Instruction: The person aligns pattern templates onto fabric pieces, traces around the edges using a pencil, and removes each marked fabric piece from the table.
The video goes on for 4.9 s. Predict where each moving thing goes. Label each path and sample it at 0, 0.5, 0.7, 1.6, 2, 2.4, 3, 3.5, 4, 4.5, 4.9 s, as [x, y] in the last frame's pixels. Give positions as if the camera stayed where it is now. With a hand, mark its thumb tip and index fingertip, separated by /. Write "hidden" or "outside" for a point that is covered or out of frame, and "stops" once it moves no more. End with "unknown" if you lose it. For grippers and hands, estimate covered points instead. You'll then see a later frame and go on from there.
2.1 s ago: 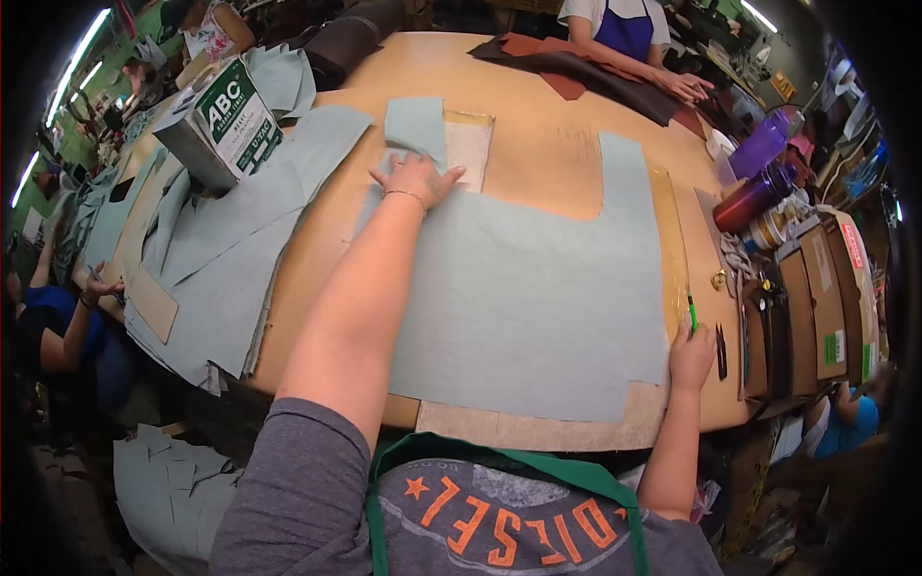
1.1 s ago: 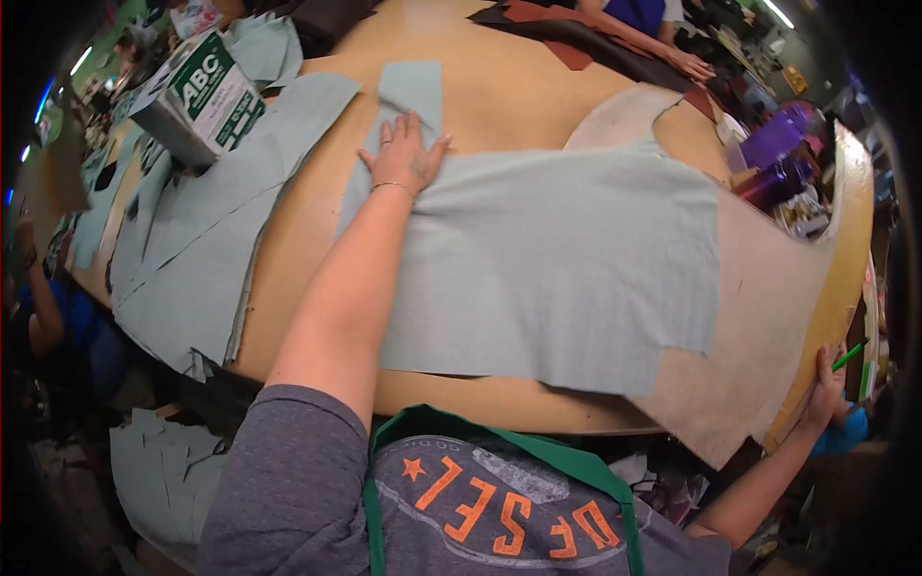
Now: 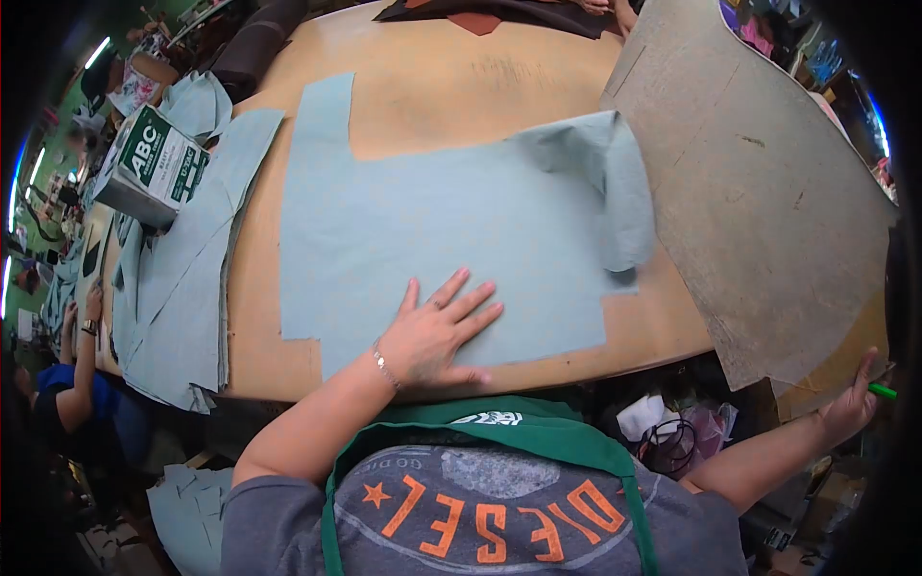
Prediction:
U-shaped cardboard pattern template with yellow tape: [749, 202] [749, 220] [758, 226] [750, 234] [754, 234] [759, 229] [752, 221] [686, 188] [438, 262] [445, 242] [448, 239]
U-shaped light blue fabric piece: [454, 245] [484, 258] [485, 260] [480, 249] [443, 148] stops
green pencil: [880, 390] hidden hidden hidden hidden hidden hidden hidden [714, 241] [605, 178] [600, 186]
left hand: [488, 380]/[494, 305] [600, 156]/[576, 121] [621, 161]/[608, 141] [607, 122]/[585, 92] [568, 232]/[554, 179] unknown
right hand: [870, 360]/[873, 350] [871, 396]/[878, 385] [869, 407]/[873, 397] stops

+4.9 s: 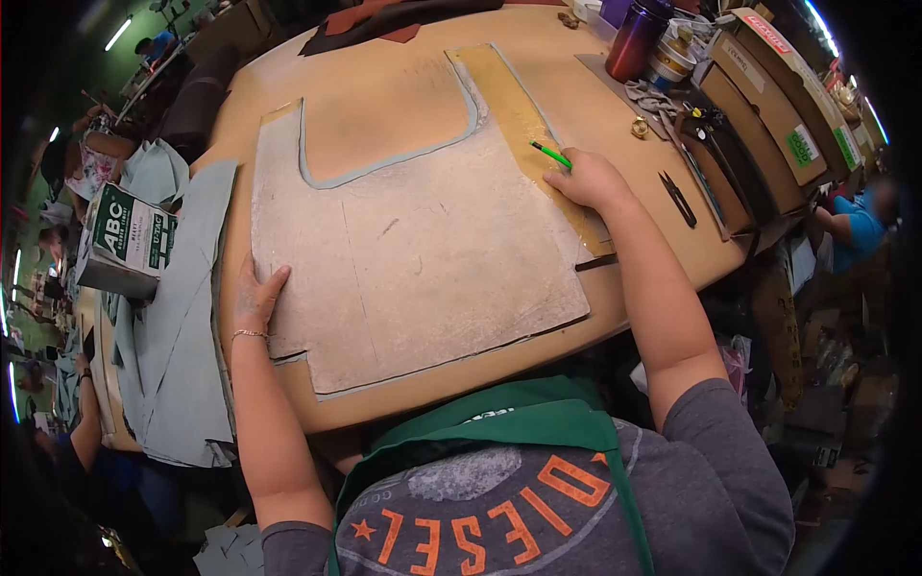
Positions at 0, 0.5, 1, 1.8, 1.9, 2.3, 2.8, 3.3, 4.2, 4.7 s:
left hand: [288, 270]/[258, 247] [295, 275]/[262, 246] [293, 285]/[263, 257] [302, 290]/[257, 258] stops

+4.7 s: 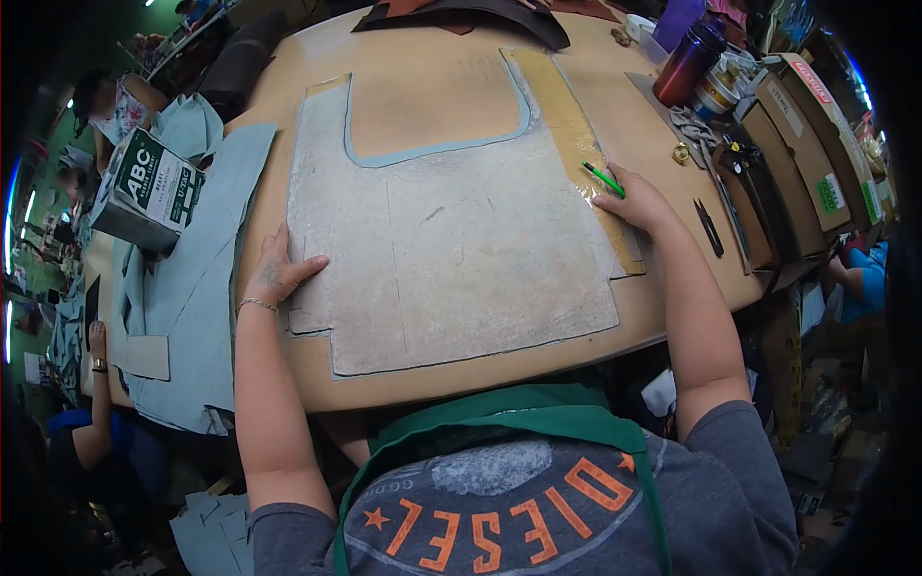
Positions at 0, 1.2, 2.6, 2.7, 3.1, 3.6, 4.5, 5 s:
U-shaped cardboard pattern template with yellow tape: [454, 233] [445, 235] [438, 242] [439, 239] [462, 233] [454, 237] [408, 252] [408, 252]
green pencil: [604, 179] [608, 179] [611, 174] [611, 174] [609, 176] [611, 176] [312, 311] [313, 313]
left hand: [327, 265]/[285, 222] [328, 264]/[285, 224] [289, 265]/[271, 259] [304, 267]/[281, 258] [308, 262]/[285, 251] [305, 264]/[285, 253] [307, 314]/[273, 254] [307, 317]/[275, 254]
right hand: [595, 202]/[612, 166] [599, 199]/[613, 163] [597, 198]/[607, 165] [597, 199]/[604, 165] [597, 202]/[611, 169] [598, 205]/[612, 172] [292, 328]/[298, 322] [293, 329]/[299, 327]

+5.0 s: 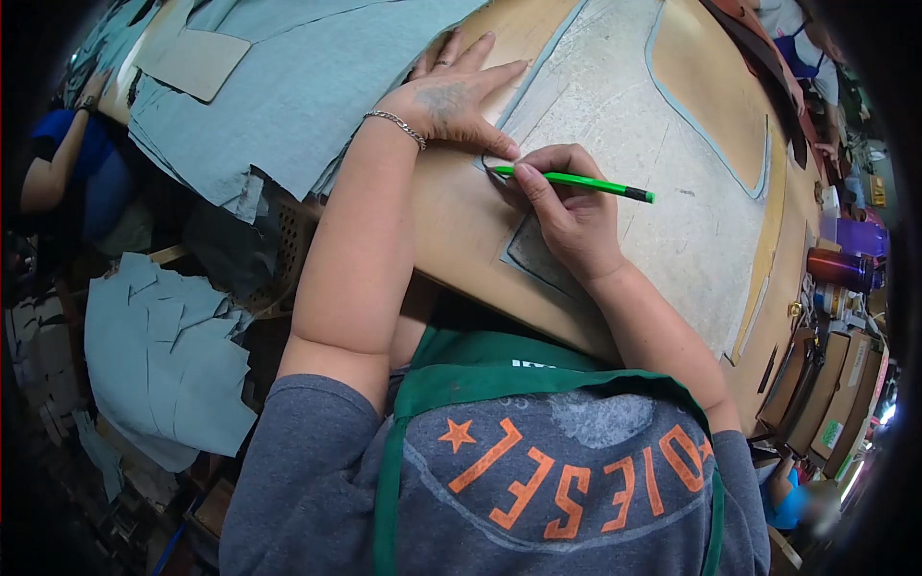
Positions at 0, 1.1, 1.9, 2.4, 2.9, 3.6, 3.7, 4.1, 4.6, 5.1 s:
green pencil: [573, 181] [606, 162] [574, 171] [564, 183] [703, 146] [512, 83] [512, 84] [534, 63] outside outside
left hand: [502, 158]/[520, 63] [521, 266]/[521, 167] [496, 239]/[525, 172] [506, 257]/[521, 174] [614, 250]/[623, 195] unknown
right hand: [523, 171]/[528, 174] [549, 181]/[562, 177] [527, 213]/[537, 168] [516, 224]/[524, 208] [699, 123]/[685, 127] [482, 126]/[502, 118] [483, 122]/[502, 114] [505, 93]/[524, 88] outside/[592, 4] outside

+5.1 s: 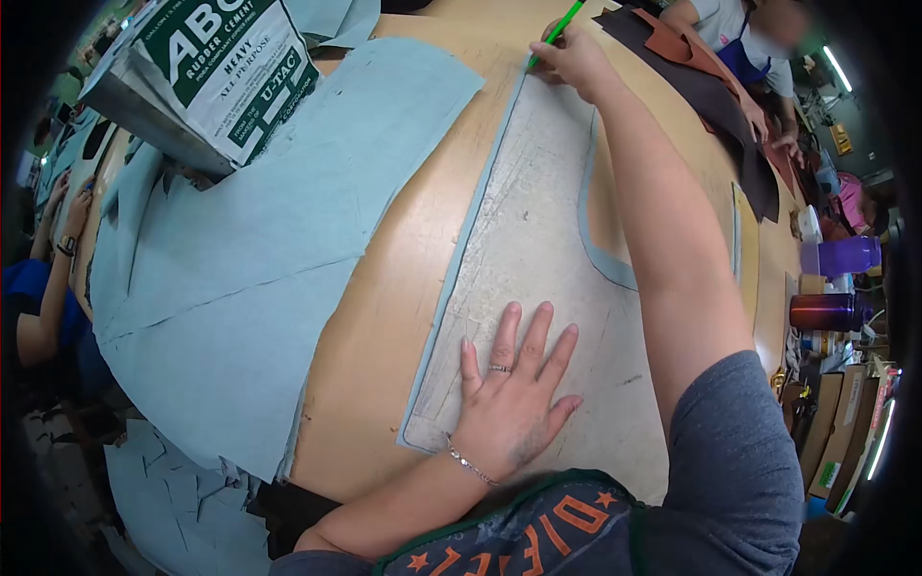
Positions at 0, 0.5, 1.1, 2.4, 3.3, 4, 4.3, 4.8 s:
green pencil: [558, 30] [530, 105] [397, 369] [656, 97] [580, 32] [634, 57] [651, 82] [633, 151]
left hand: [575, 401]/[572, 335] [571, 399]/[565, 334] [563, 376]/[560, 321] [589, 382]/[569, 321] [589, 113]/[574, 86] [583, 114]/[573, 87] [578, 110]/[573, 87] [575, 109]/[572, 87]
right hand: [529, 46]/[539, 44] [495, 113]/[498, 115] [384, 411]/[399, 393] [641, 83]/[637, 92] [556, 30]/[561, 36] [616, 56]/[624, 61] [627, 73]/[630, 78] [604, 151]/[612, 147]

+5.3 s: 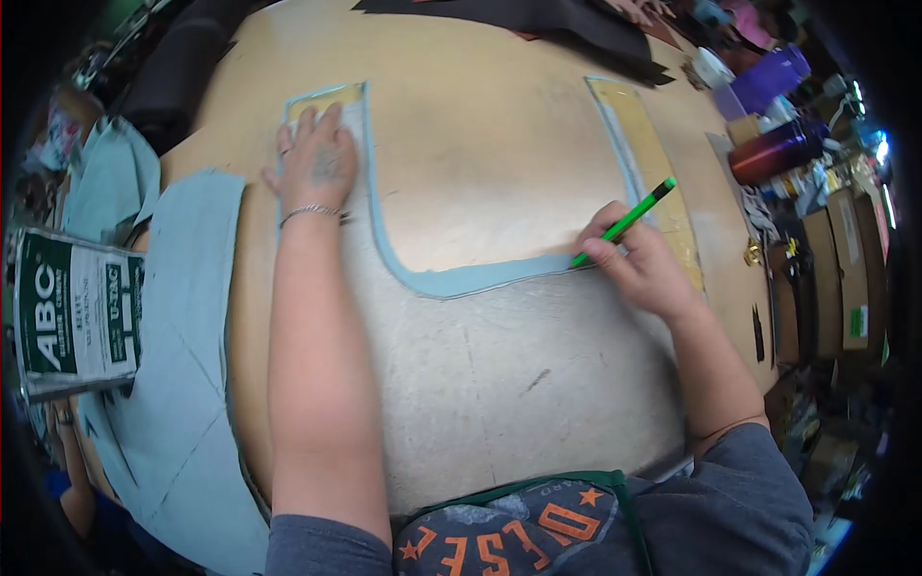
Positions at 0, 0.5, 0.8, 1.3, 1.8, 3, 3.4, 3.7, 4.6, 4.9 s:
green pencil: [625, 222] [634, 89] [593, 28] [406, 45] [437, 287] [637, 57] [624, 55] [640, 61] [686, 109] [718, 200]
right hand: [585, 249]/[593, 242] [618, 99]/[616, 96] [579, 29]/[581, 28] [373, 57]/[382, 60] [399, 295]/[402, 280] [623, 46]/[617, 55] [613, 48]/[615, 56] [633, 52]/[638, 60] [670, 109]/[672, 111] [708, 193]/[705, 193]

